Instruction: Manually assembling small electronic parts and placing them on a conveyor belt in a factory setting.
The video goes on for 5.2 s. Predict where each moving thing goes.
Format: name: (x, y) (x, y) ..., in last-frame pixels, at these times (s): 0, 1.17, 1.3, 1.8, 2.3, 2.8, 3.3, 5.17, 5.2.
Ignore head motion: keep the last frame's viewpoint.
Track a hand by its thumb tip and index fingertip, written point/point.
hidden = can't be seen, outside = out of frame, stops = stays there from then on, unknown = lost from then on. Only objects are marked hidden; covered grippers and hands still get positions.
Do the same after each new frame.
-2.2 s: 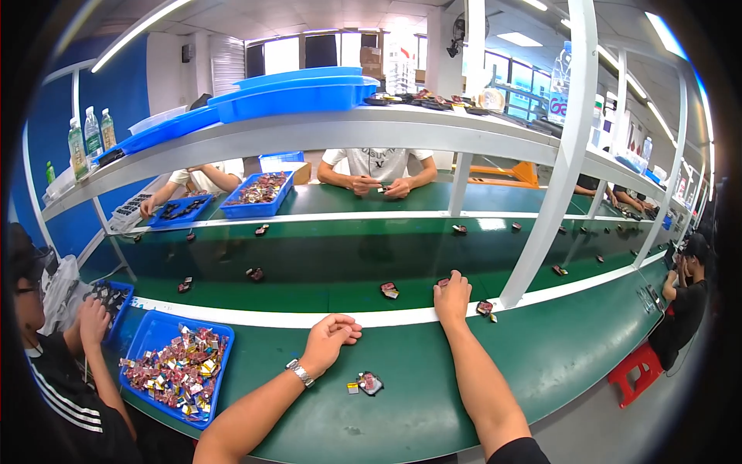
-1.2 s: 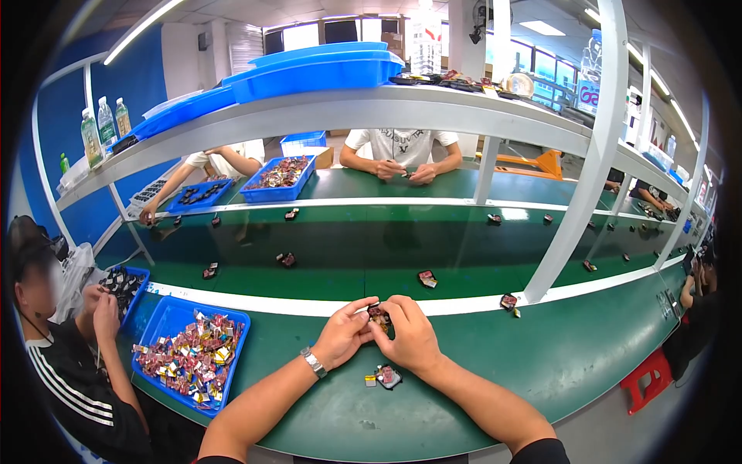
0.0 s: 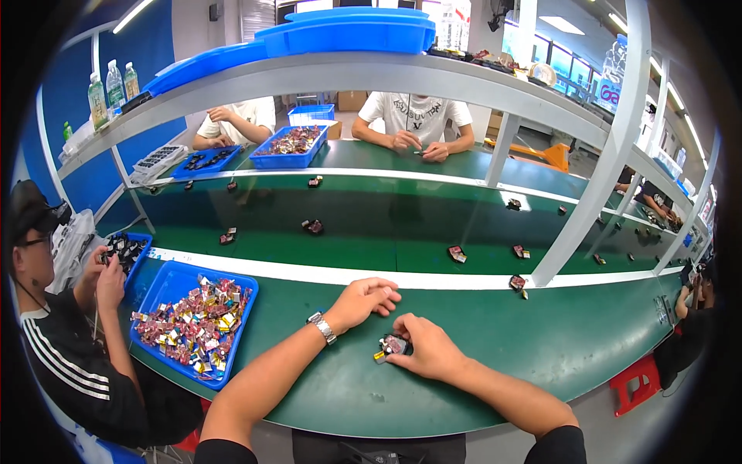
small black casing with red circuit board: (393, 346) (405, 306) (405, 306) (409, 308) (411, 304) (409, 303) (408, 298) stops
left hand: (387, 289)/(396, 291) (393, 307)/(402, 295) (393, 313)/(403, 296) (392, 307)/(400, 296) (391, 305)/(397, 295) stops
right hand: (390, 360)/(397, 328) (406, 317)/(405, 312) (405, 316)/(405, 311) (401, 315)/(400, 309) (399, 314)/(398, 305) (402, 312)/(401, 301) (401, 311)/(397, 299) (405, 306)/(405, 301) (405, 306)/(405, 301)

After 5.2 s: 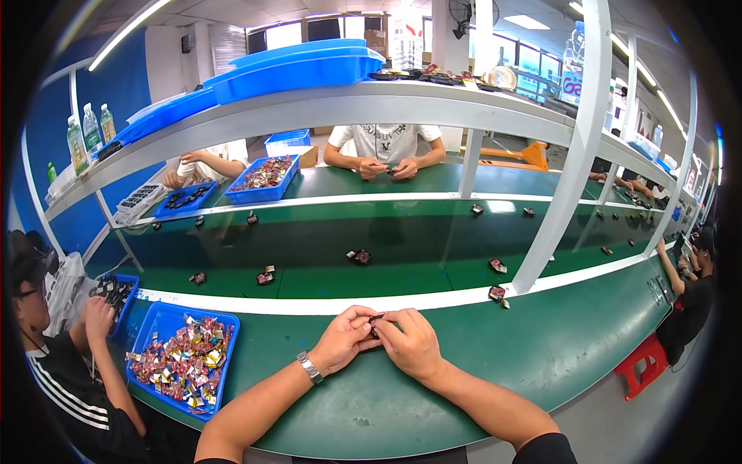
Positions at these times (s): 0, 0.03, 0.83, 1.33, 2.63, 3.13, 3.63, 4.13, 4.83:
small black casing with red circuit board: (377, 324) (377, 323) (381, 334) (384, 330) (483, 264) stops
small black casing with red circuit board: (361, 256) (361, 256) (361, 256) (361, 256) (364, 334) (371, 326) (374, 325) stops
right hand: (383, 329)/(382, 324) (383, 329)/(382, 325) (383, 327)/(383, 315) (381, 323)/(383, 316) (381, 340)/(367, 299) (378, 335)/(376, 328) (377, 331)/(376, 328) (374, 332)/(372, 328) (372, 329)/(368, 321)

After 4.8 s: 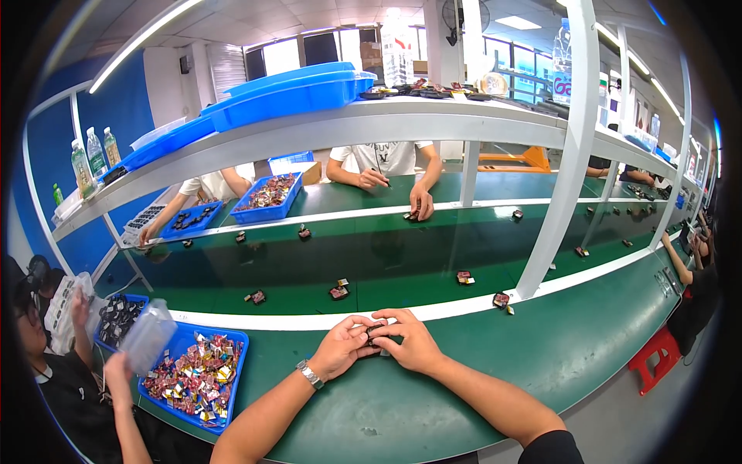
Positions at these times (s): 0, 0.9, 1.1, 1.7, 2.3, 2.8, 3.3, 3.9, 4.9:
small black casing with red circuit board: (377, 334) (375, 329) (373, 327) (370, 331) (370, 335) (374, 334) (375, 340) (410, 298) (367, 331)
right hand: (377, 341)/(373, 334) (377, 340)/(371, 332) (379, 340)/(371, 329) (380, 338)/(377, 330) (380, 335)/(379, 330) (382, 337)/(379, 331) (377, 333)/(377, 324) (414, 295)/(416, 288) (376, 333)/(377, 328)

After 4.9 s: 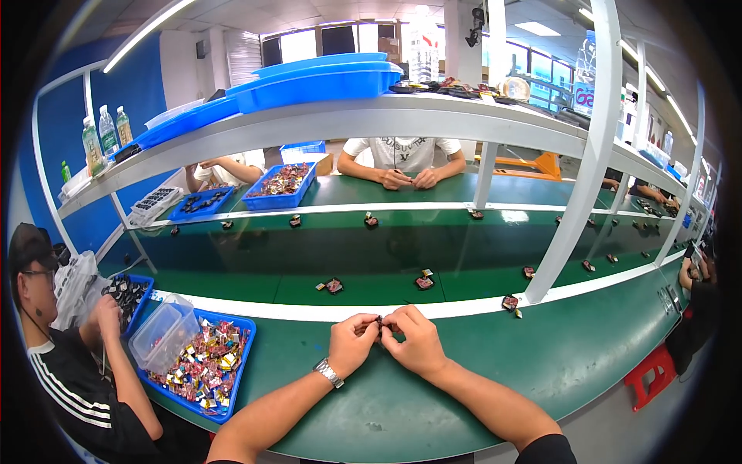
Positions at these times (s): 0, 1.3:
right hand: (388, 328)/(389, 322) (447, 274)/(464, 268)

